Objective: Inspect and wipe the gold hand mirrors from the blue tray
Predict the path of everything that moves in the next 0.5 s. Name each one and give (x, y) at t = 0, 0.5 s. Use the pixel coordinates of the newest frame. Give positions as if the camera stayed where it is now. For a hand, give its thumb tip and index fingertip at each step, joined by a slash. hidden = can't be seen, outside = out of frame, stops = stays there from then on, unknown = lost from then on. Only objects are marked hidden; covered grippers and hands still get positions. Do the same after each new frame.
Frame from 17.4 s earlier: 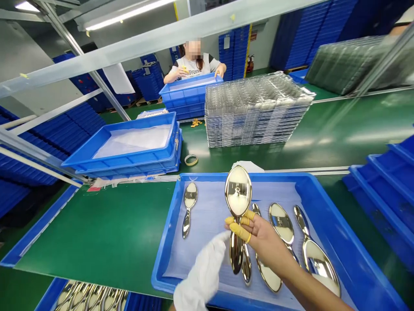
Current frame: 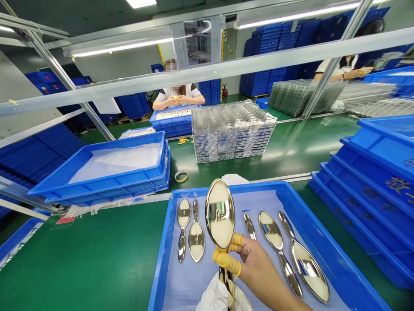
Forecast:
gold hand mirror: (222, 238) (229, 243)
right hand: (211, 254)/(217, 256) (231, 259)/(218, 256)

